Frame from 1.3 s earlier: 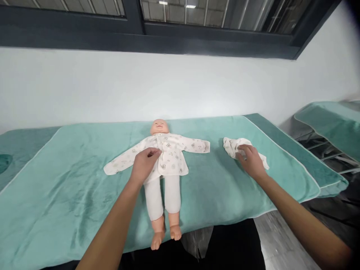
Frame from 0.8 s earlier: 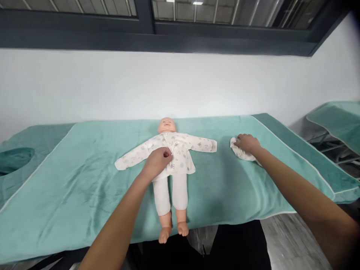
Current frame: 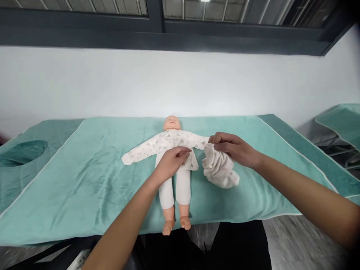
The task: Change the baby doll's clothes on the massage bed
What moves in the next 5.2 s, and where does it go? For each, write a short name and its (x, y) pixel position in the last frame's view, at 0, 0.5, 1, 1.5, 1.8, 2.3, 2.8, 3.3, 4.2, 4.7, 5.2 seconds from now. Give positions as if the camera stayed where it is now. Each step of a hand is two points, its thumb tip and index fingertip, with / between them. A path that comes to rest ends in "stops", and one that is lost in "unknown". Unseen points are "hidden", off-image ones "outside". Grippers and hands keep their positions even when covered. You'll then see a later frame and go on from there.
white patterned baby pants: (219, 167) (182, 187) (170, 195) (168, 200) (171, 211) (179, 244) (182, 269) (192, 236) (182, 210) (184, 192) (176, 188)
left hand: (189, 153)/(190, 154) (154, 146)/(154, 156) (158, 145)/(165, 144) (170, 164)/(176, 147) (163, 177)/(171, 165) (169, 227)/(175, 201) outside/(188, 250) (177, 230)/(181, 221) (170, 191)/(175, 185) (179, 172)/(178, 165) (164, 166)/(167, 161)
right hand: (215, 146)/(219, 150) (201, 171)/(203, 165) (191, 194)/(186, 188) (186, 176)/(173, 174) (192, 215)/(182, 210) (188, 238)/(171, 234) outside (194, 230)/(193, 223) (196, 198)/(197, 195) (199, 166)/(197, 164) (197, 167)/(195, 163)

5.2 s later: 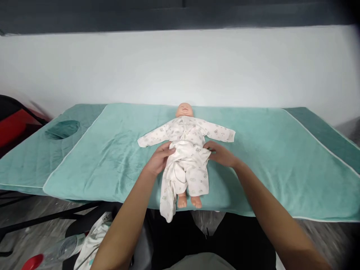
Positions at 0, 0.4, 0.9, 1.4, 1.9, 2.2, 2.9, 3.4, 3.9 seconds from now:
white patterned baby pants: (186, 169) (184, 166) (183, 170) (185, 172) (187, 176) (182, 175) (182, 186) (177, 201) (180, 201)
left hand: (175, 149)/(178, 145) (184, 144)/(183, 145) (182, 154)/(185, 149) (184, 163)/(189, 156) (184, 170)/(186, 161) (172, 162)/(173, 154) (173, 173)/(170, 169) (166, 205)/(164, 198) (171, 206)/(172, 199)
right hand: (208, 154)/(205, 151) (185, 148)/(185, 147) (186, 156)/(182, 153) (187, 152)/(182, 150) (182, 155)/(177, 156) (182, 166)/(173, 159) (172, 171)/(174, 172) (171, 181)/(171, 177) (174, 185)/(173, 180)

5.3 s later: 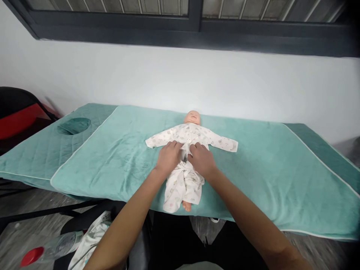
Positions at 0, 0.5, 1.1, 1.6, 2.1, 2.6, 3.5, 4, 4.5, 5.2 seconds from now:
white patterned baby pants: (183, 185) (183, 185) (184, 182) (184, 181) (187, 168) (186, 169) (186, 170) (185, 168) stops
white patterned baby shirt: (190, 137) (190, 132) (208, 130) stops
left hand: (179, 150)/(182, 147) (158, 144)/(158, 143) (181, 158)/(180, 161) (182, 158)/(180, 159) (179, 136)/(178, 138) (177, 133)/(175, 127) (183, 142)/(179, 142) (182, 134)/(183, 132) (184, 143)/(182, 143) (182, 138)/(187, 134)
right hand: (190, 153)/(191, 153) (218, 145)/(219, 147) (199, 165)/(200, 164) (200, 165)/(204, 164) (204, 139)/(208, 142) (206, 138)/(207, 132) (197, 143)/(200, 142) (202, 139)/(200, 141) (193, 134)/(194, 137) (190, 136)/(194, 138)

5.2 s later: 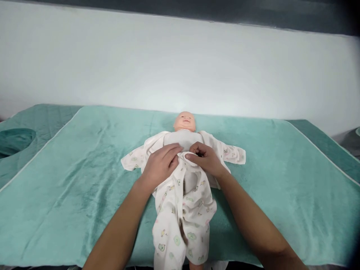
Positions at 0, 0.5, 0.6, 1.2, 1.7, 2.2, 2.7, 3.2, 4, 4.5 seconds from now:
left hand: (176, 157)/(183, 151) (179, 161)/(185, 153) (179, 162)/(186, 156) (170, 160)/(171, 161) (163, 169)/(162, 167) (161, 164)/(160, 159) (162, 159)/(159, 159) (166, 173)/(167, 160) (164, 163)/(166, 158) (170, 161)/(165, 161)
right hand: (187, 156)/(194, 156) (195, 168)/(197, 160) (202, 168)/(202, 165) (207, 165)/(210, 167) (207, 168)/(207, 167) (207, 160)/(209, 157) (207, 156)/(208, 152) (203, 166)/(200, 158) (208, 158)/(206, 157) (205, 158)/(205, 156)

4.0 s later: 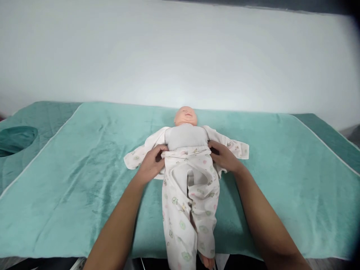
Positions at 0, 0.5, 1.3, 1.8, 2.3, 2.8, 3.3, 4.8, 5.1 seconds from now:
white patterned baby pants: (190, 200) (190, 199) (192, 192) (193, 187) (192, 187) (192, 186) (190, 185) (189, 182) (189, 181)
left hand: (166, 160)/(168, 155) (172, 158)/(168, 158) (178, 141)/(178, 138) (184, 134)/(177, 138) (171, 146)/(163, 150) (166, 139)/(163, 141) (171, 138)/(170, 139) (166, 147)/(169, 142) (170, 136)/(174, 133)
right hand: (210, 154)/(209, 153) (208, 155)/(208, 152) (201, 138)/(202, 140) (208, 132)/(207, 135) (206, 133)/(206, 137) (210, 132)/(209, 136) (205, 135)/(208, 139) (207, 144)/(205, 139) (209, 138)/(205, 135)

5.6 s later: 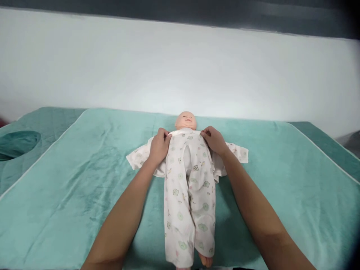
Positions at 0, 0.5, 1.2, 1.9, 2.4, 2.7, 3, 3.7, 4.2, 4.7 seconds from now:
white patterned baby pants: (189, 187) (189, 189) (193, 184) (193, 184) (189, 183) (189, 183) (195, 184) (185, 184) (186, 186) (189, 184)
white patterned baby shirt: (229, 149) (229, 149) (229, 149) (229, 149) (229, 149) (229, 149) (229, 149) (224, 140) (223, 140) (225, 137)
baby doll: (188, 161) (188, 161) (190, 155) (190, 155) (188, 154) (188, 153) (191, 154) (185, 154) stops
left hand: (171, 135)/(168, 136) (166, 150)/(170, 149) (177, 159)/(180, 148) (174, 155)/(177, 146) (175, 151)/(172, 147) (176, 150)/(174, 146) (179, 157)/(182, 152) (171, 149)/(171, 140) (171, 150)/(171, 147) (177, 153)/(176, 149)
right hand: (202, 134)/(204, 136) (207, 148)/(202, 149) (205, 151)/(199, 148) (204, 149)/(198, 148) (202, 150)/(197, 149) (200, 148)/(197, 147) (200, 150)/(196, 146) (199, 153)/(192, 149) (198, 153)/(193, 151) (202, 149)/(197, 144)

